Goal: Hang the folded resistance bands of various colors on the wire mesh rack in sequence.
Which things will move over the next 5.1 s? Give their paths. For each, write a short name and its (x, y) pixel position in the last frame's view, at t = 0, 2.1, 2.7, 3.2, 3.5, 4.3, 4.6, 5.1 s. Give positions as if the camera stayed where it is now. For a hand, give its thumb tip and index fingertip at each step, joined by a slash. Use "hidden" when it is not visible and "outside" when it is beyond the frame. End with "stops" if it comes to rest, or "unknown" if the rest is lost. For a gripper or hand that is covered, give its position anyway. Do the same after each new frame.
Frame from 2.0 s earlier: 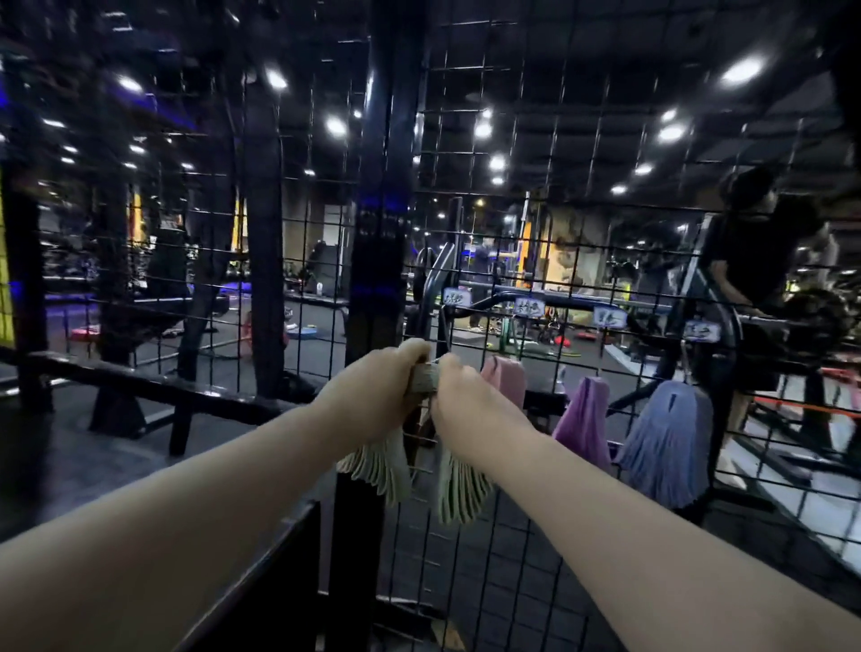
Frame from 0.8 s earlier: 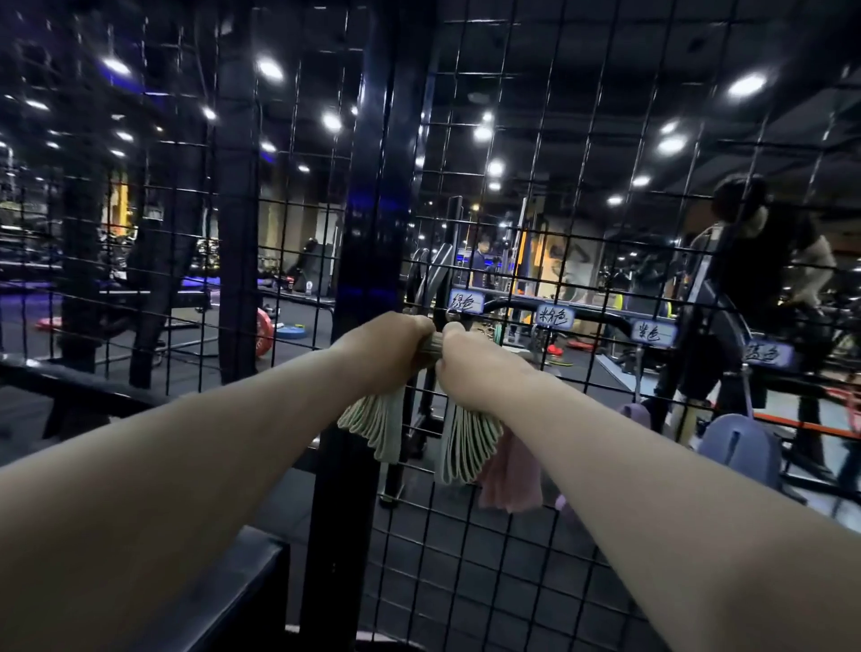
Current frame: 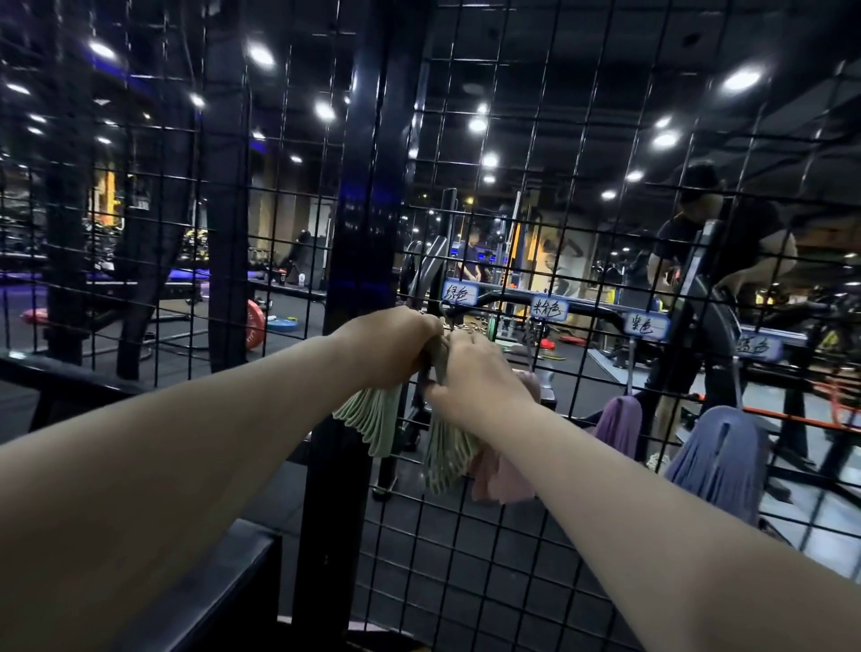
bundle of green resistance bands: (436, 366) (444, 366) (430, 378) (423, 372) (419, 375) (425, 381) (426, 383) (422, 388)
left hand: (428, 354)/(435, 345) (418, 349)/(434, 350) (412, 346)/(428, 341) (412, 342)/(427, 333) (411, 343)/(424, 332) (419, 343)/(421, 346) (412, 351)/(428, 346) (405, 361)/(420, 351)
right hand: (428, 383)/(448, 347) (430, 344)/(403, 354) (484, 334)/(469, 336) (468, 322)/(458, 321) (453, 324)/(454, 319) (414, 316)/(425, 340) (413, 334)/(433, 337) (404, 340)/(442, 327)

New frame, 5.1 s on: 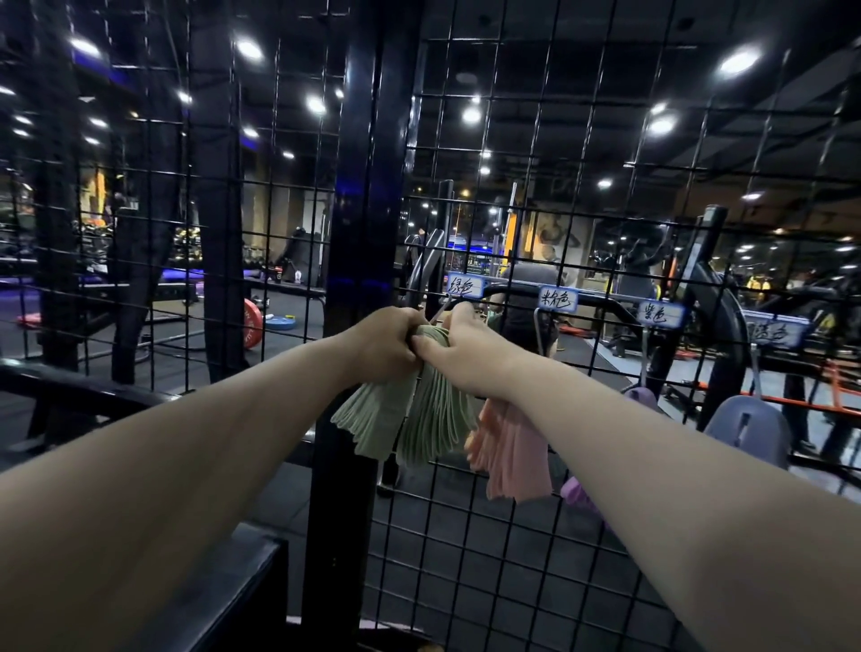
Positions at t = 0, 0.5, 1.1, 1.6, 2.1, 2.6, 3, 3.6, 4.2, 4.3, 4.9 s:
bundle of green resistance bands: (428, 386) (425, 379) (423, 349) (430, 346) (431, 353) (433, 349) (429, 341) (424, 363) (424, 378) (426, 367) (421, 369)
left hand: (410, 357)/(425, 347) (414, 363)/(426, 344) (423, 352)/(432, 333) (438, 355)/(438, 340) (430, 360)/(440, 347) (439, 364)/(441, 340) (443, 358)/(444, 346) (428, 385)/(423, 373) (436, 376)/(440, 374) (438, 378)/(441, 376) (426, 384)/(422, 379)
right hand: (408, 336)/(446, 322) (418, 386)/(452, 328) (434, 338)/(435, 323) (440, 332)/(426, 317) (451, 349)/(448, 325) (456, 350)/(452, 341) (455, 332)/(445, 323) (448, 344)/(461, 340) (446, 351)/(477, 330) (445, 350)/(475, 338) (467, 374)/(457, 353)

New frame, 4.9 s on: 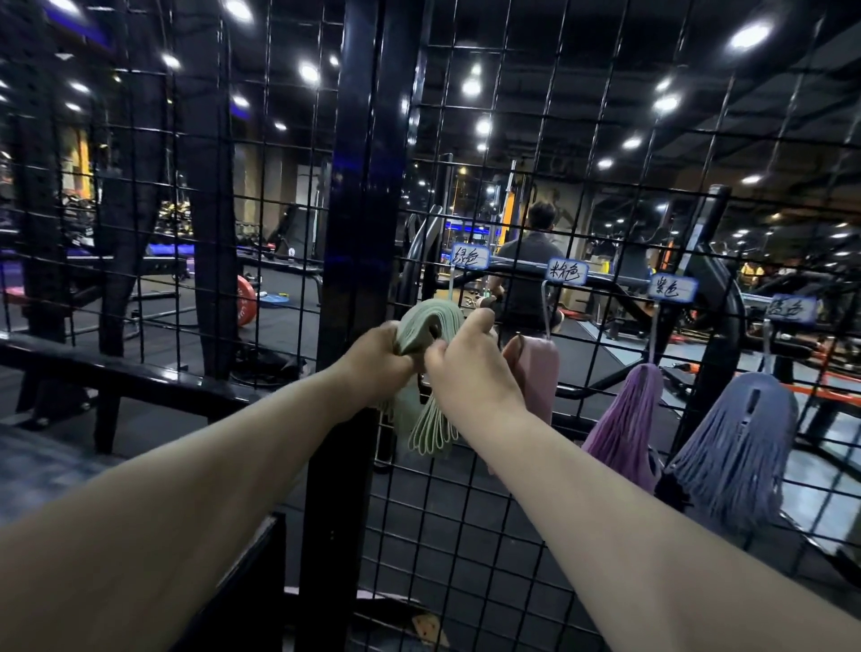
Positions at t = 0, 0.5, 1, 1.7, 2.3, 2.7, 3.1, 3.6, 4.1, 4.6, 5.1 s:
bundle of green resistance bands: (424, 341) (427, 360) (426, 363) (426, 365) (428, 357) (437, 348) (439, 341) (442, 338) (437, 348) (439, 345) (432, 359)
left hand: (428, 358)/(425, 352) (418, 414)/(424, 367) (442, 424)/(431, 405) (408, 413)/(409, 385) (424, 402)/(379, 327) (432, 367)/(406, 305) (431, 357)/(421, 319) (428, 354)/(431, 330) (436, 384)/(417, 359) (440, 378)/(406, 300) (421, 409)/(385, 346)
right hand: (473, 346)/(461, 325) (425, 392)/(462, 325) (433, 386)/(458, 311) (438, 421)/(473, 347) (429, 398)/(456, 340) (444, 366)/(463, 359) (443, 359)/(472, 322) (426, 399)/(449, 389) (449, 409)/(453, 387) (415, 377)/(448, 335) (424, 397)/(458, 366)

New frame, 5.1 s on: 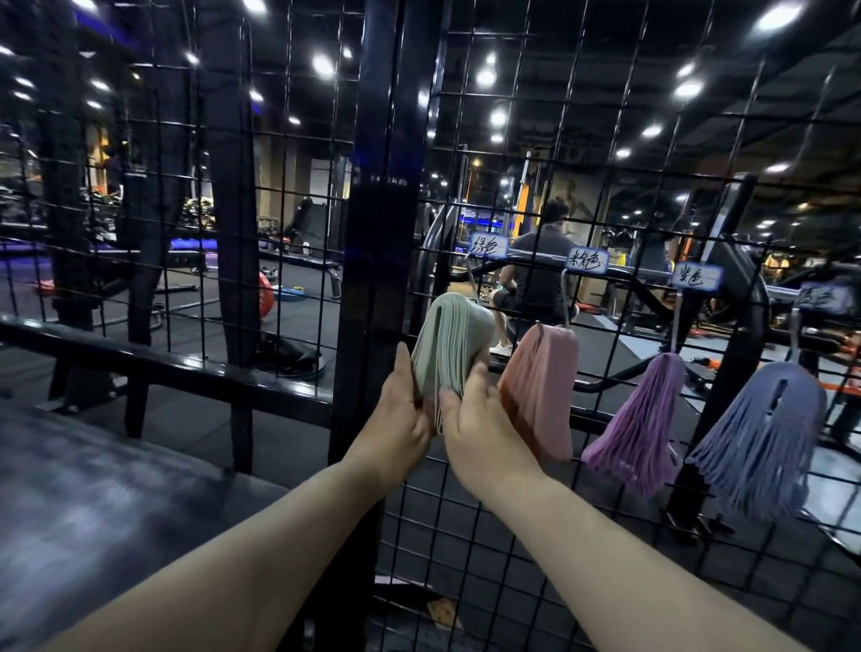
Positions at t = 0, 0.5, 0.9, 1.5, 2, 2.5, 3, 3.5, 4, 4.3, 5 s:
bundle of green resistance bands: (451, 348) (453, 350) (451, 353) (449, 356) (443, 358) stops
left hand: (440, 397)/(405, 335) (434, 405)/(408, 348) (427, 406)/(405, 350) (423, 399)/(411, 360) (418, 433)/(401, 373) (412, 413)/(396, 382) (376, 372)/(377, 345) (411, 303)/(425, 307) (415, 308)/(429, 303) (414, 304)/(430, 300) (417, 300)/(429, 294)
right hand: (444, 385)/(477, 356) (455, 379)/(502, 354) (438, 403)/(484, 374) (464, 384)/(436, 407) (466, 390)/(450, 415) (465, 407)/(444, 411) (468, 390)/(462, 412) (451, 305)/(473, 305) (456, 308)/(469, 314) (456, 313)/(466, 312) (474, 316)/(476, 319)

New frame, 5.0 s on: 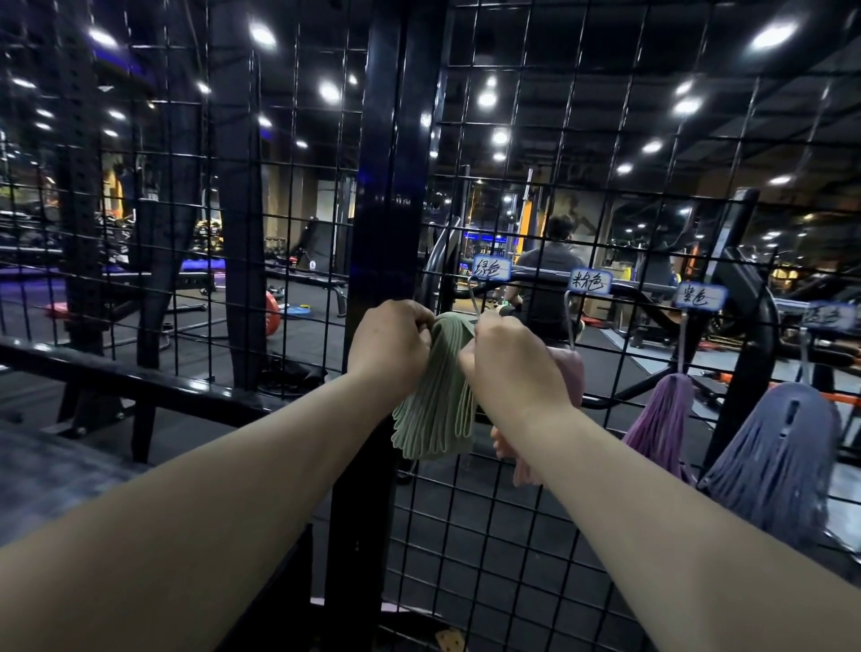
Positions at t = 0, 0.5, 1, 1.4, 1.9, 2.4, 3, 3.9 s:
bundle of green resistance bands: (441, 382) (448, 366) (459, 362) (457, 364) (444, 384) stops
left hand: (421, 323)/(433, 316) (418, 357)/(424, 332) (450, 406)/(413, 354) (453, 407)/(413, 355) (552, 441)/(529, 388) (554, 477)/(530, 407) (705, 458)/(647, 391) (654, 530)/(631, 517)
right hand: (478, 338)/(480, 341) (432, 376)/(476, 358) (456, 393)/(465, 392) (468, 396)/(476, 399) (558, 405)/(576, 399) (582, 479)/(575, 472) (748, 471)/(805, 459) (704, 480)/(775, 434)

